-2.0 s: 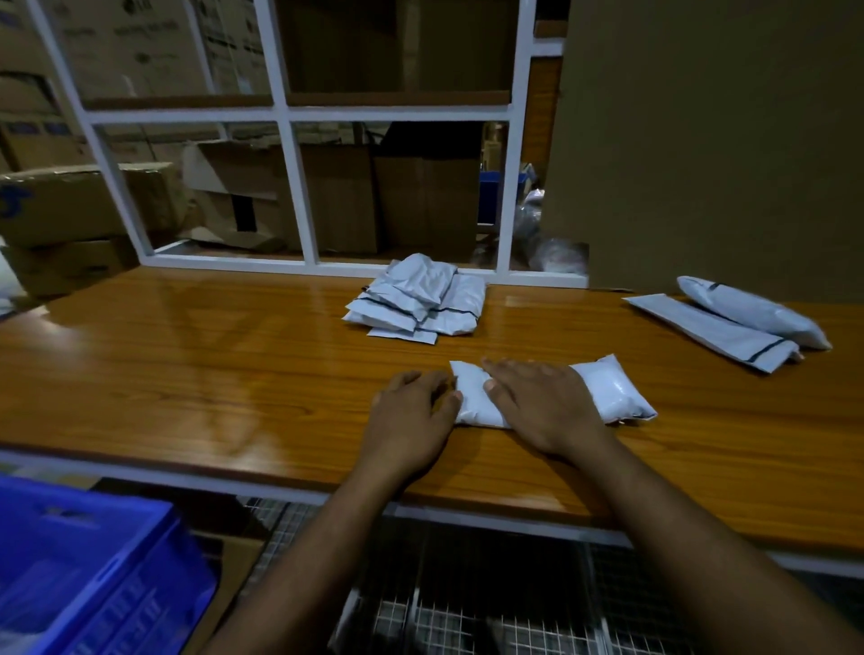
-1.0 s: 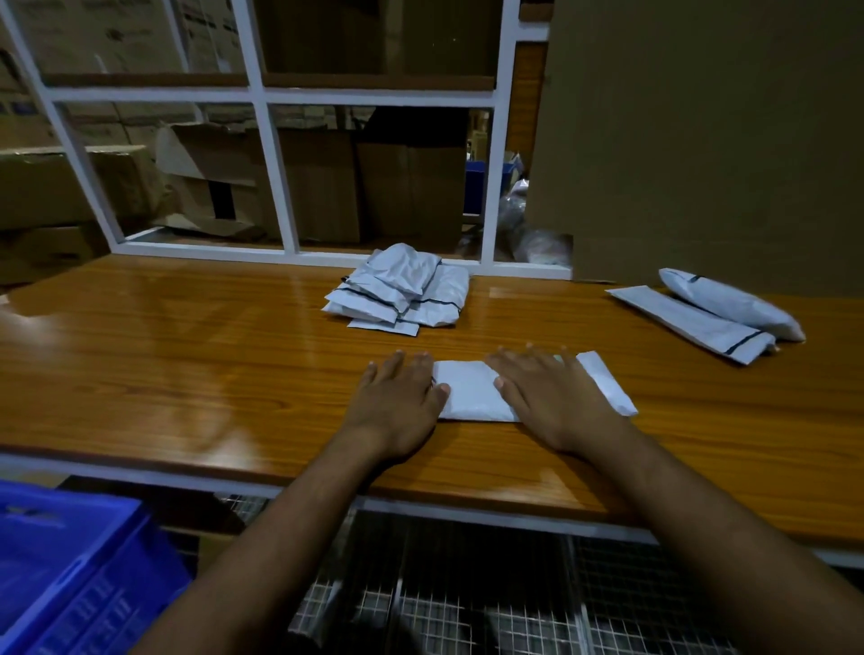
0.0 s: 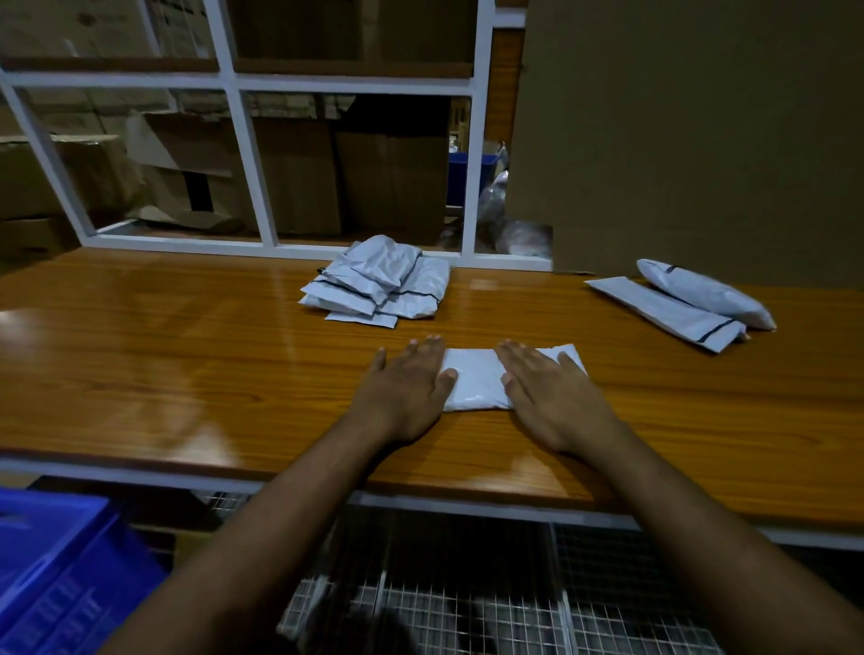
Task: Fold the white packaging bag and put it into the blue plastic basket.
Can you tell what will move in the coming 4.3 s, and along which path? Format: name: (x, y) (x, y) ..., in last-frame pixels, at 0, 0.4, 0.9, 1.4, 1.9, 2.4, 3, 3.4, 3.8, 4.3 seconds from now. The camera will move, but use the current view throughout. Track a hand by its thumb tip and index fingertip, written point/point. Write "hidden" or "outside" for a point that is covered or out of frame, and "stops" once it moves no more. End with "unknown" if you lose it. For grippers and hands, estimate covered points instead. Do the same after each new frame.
white packaging bag with black stripe: (486, 378) (496, 379) (492, 378) (495, 379) (494, 383) (501, 383) (505, 385) (505, 383) (507, 383) (489, 381)
left hand: (449, 366)/(441, 334) (479, 364)/(470, 340) (475, 375)/(465, 342) (476, 366)/(469, 342) (476, 369)/(467, 342) (492, 372)/(485, 342) (510, 368)/(502, 342) (535, 364)/(528, 342) (507, 347)/(509, 317) (440, 358)/(437, 340)
right hand: (507, 372)/(502, 340) (514, 365)/(512, 346) (515, 363)/(514, 337) (516, 352)/(518, 344) (510, 367)/(514, 343) (525, 353)/(519, 349) (540, 363)/(539, 342) (553, 370)/(554, 343) (542, 345)/(549, 333) (476, 358)/(482, 346)

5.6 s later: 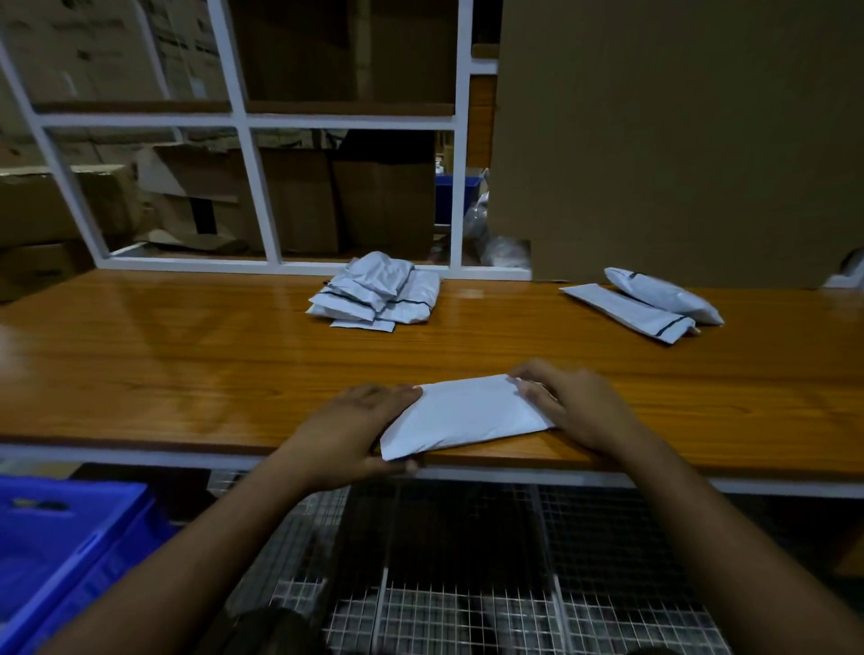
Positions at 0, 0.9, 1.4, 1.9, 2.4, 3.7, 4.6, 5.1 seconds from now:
white packaging bag with black stripe: (473, 412) (463, 383) (465, 386) (459, 383) (456, 387) (481, 388) (296, 439) outside
left hand: (416, 462)/(422, 384) (410, 350)/(416, 335) (415, 380)/(403, 356) (416, 351)/(409, 337) (425, 380)/(415, 354) (453, 381)/(436, 351) (285, 469)/(307, 413) outside
right hand: (522, 381)/(511, 373) (459, 350)/(454, 328) (435, 372)/(440, 351) (476, 370)/(474, 354) (479, 380)/(475, 357) (534, 379)/(534, 354) (393, 426)/(392, 427) (51, 514)/(46, 472)

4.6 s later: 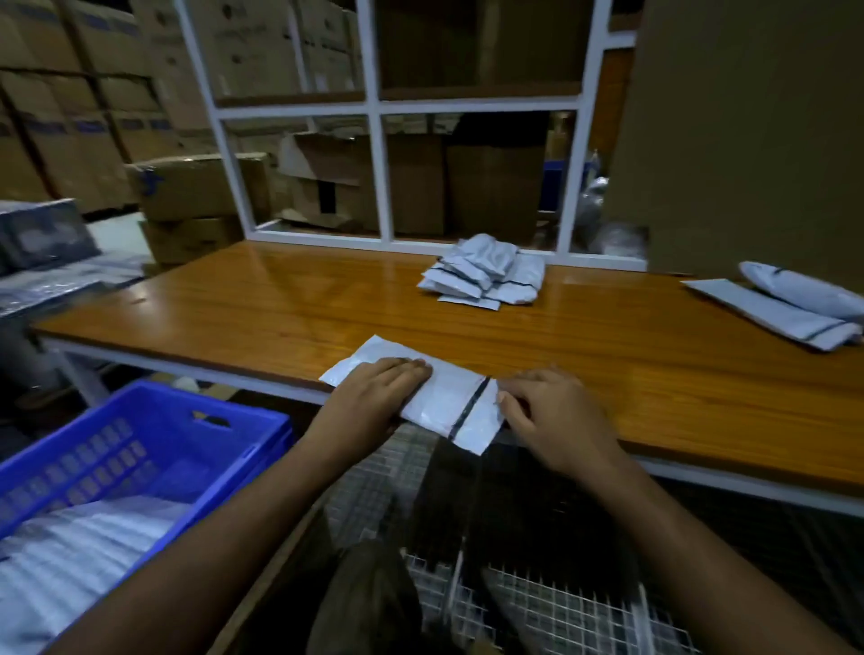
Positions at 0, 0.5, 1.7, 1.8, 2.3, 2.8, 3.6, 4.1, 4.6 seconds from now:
white packaging bag with black stripe: (419, 390) (133, 431) (159, 520) (130, 530) (141, 537) (131, 533) (135, 527) hidden hidden
left hand: (402, 417)/(424, 371) (110, 447)/(147, 416) (190, 504)/(185, 491) (170, 522)/(158, 507) (177, 503)/(151, 519) (157, 519)/(155, 523) (157, 489)/(156, 479) (308, 334)/(311, 313) (552, 300)/(542, 267)
right hand: (505, 391)/(502, 394) (235, 420)/(230, 388) (186, 471)/(186, 438) (185, 473)/(185, 439) (184, 474)/(185, 441) (182, 476)/(182, 448) (176, 458)/(179, 424) (344, 362)/(350, 318) (626, 326)/(642, 287)

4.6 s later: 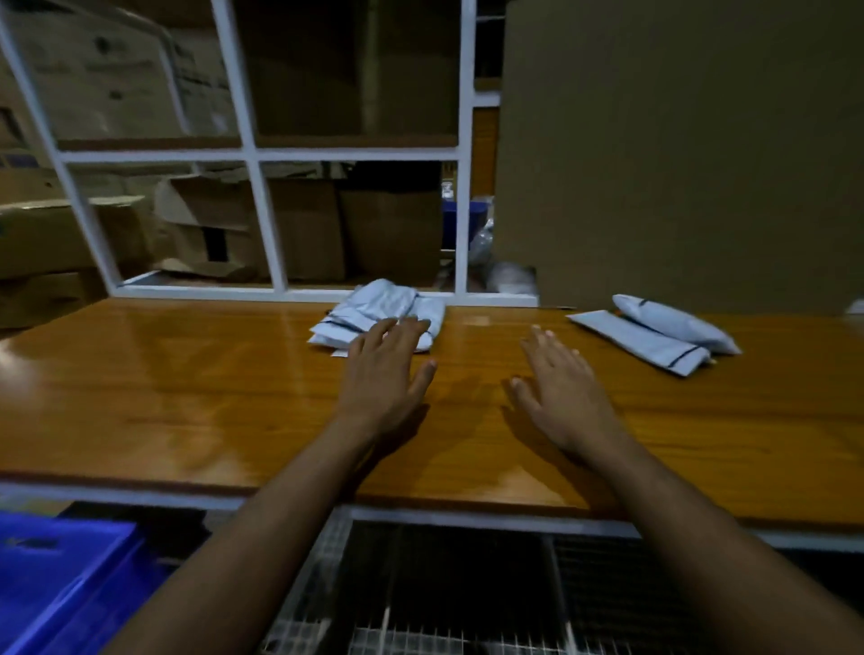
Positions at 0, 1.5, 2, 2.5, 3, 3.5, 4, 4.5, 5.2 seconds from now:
flat white packaging bag with black stripe: (641, 342) (468, 409) (471, 406) (469, 407) (468, 410) (455, 410) (466, 409) stops
left hand: (435, 356)/(425, 320) (386, 404)/(391, 394) (357, 394)/(362, 376) (384, 404)/(386, 382) (396, 397)/(402, 377) (389, 408)/(389, 378) (428, 405)/(422, 378) (430, 406)/(423, 378) (428, 404)/(414, 375)
right hand: (511, 374)/(523, 333) (466, 421)/(459, 412) (405, 402)/(412, 373) (406, 407)/(410, 379) (416, 422)/(425, 382) (421, 407)/(430, 370) (444, 403)/(454, 375) (470, 395)/(479, 376) (510, 380)/(516, 367)

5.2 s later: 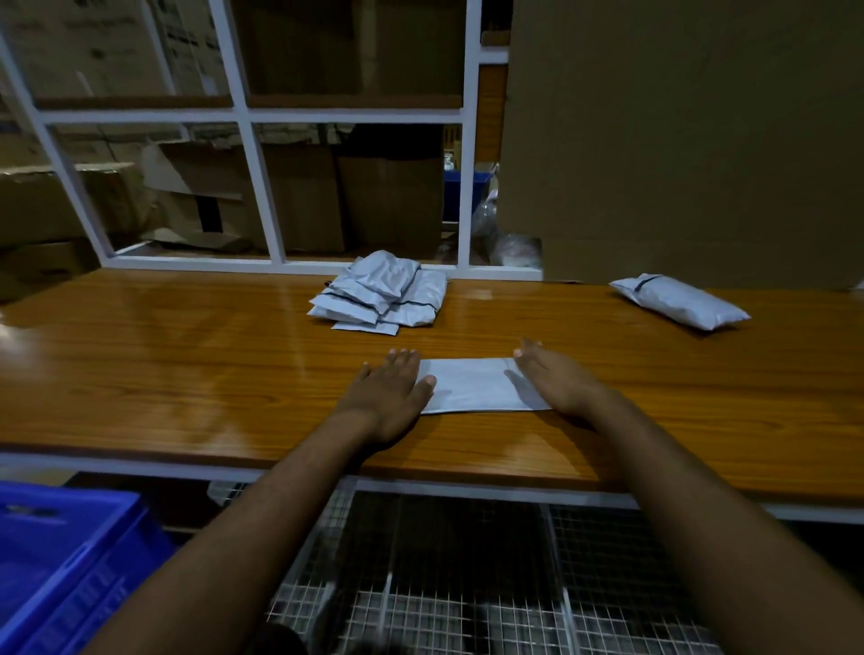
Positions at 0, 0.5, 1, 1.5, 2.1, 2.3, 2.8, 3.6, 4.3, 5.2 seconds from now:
flat white packaging bag with black stripe: (477, 385) (466, 385) (471, 384) (464, 385) (464, 387) (473, 387) (472, 389) (474, 390) (443, 387) (452, 334)
left hand: (431, 376)/(416, 348) (422, 397)/(402, 353) (431, 390)/(425, 355) (415, 383)/(406, 351) (406, 389)/(388, 347) (417, 380)/(410, 350) (414, 391)/(410, 359) (415, 389)/(410, 359) (383, 409)/(383, 343) (379, 334)/(390, 318)
right hand: (515, 353)/(520, 341) (515, 385)/(520, 346) (465, 387)/(460, 356) (442, 387)/(440, 347) (429, 379)/(428, 346) (426, 384)/(422, 357) (481, 369)/(492, 350) (528, 352)/(530, 334) (490, 379)/(486, 330) (521, 335)/(521, 328)

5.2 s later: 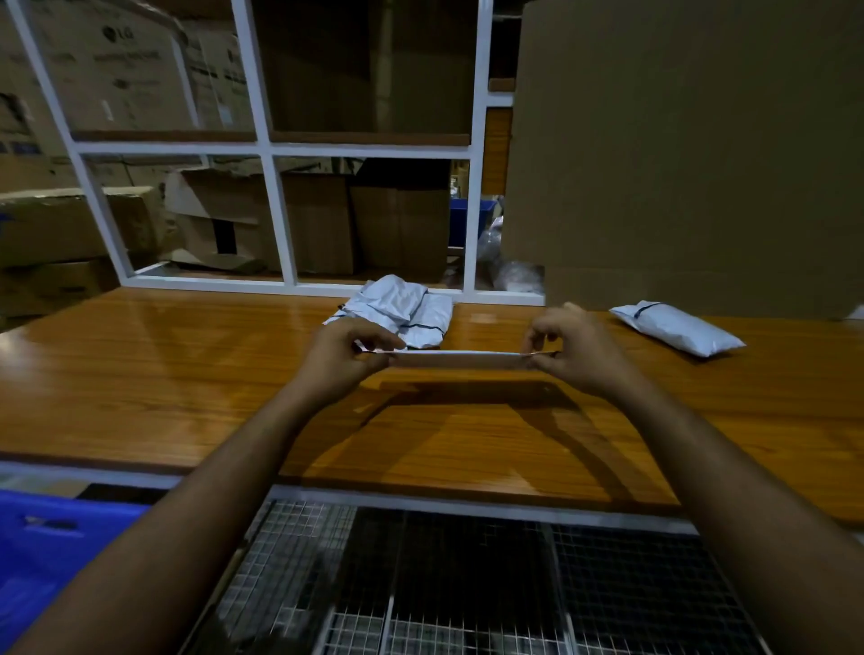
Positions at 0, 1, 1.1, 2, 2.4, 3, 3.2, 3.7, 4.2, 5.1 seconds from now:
flat white packaging bag with black stripe: (462, 358) (483, 403) (480, 404) (468, 426) (284, 483) outside outside outside outside outside
left hand: (392, 357)/(404, 342) (419, 397)/(420, 371) (419, 396)/(420, 371) (455, 451)/(442, 402) (248, 512)/(271, 470) outside outside outside outside (18, 552)/(32, 539)
right hand: (526, 360)/(527, 353) (457, 395)/(459, 375) (480, 393)/(482, 372) (517, 412)/(530, 385) (361, 472)/(362, 438) (32, 543)/(30, 503) outside/(4, 539) (24, 589)/(58, 596) (30, 584)/(64, 594) (34, 555)/(34, 514)

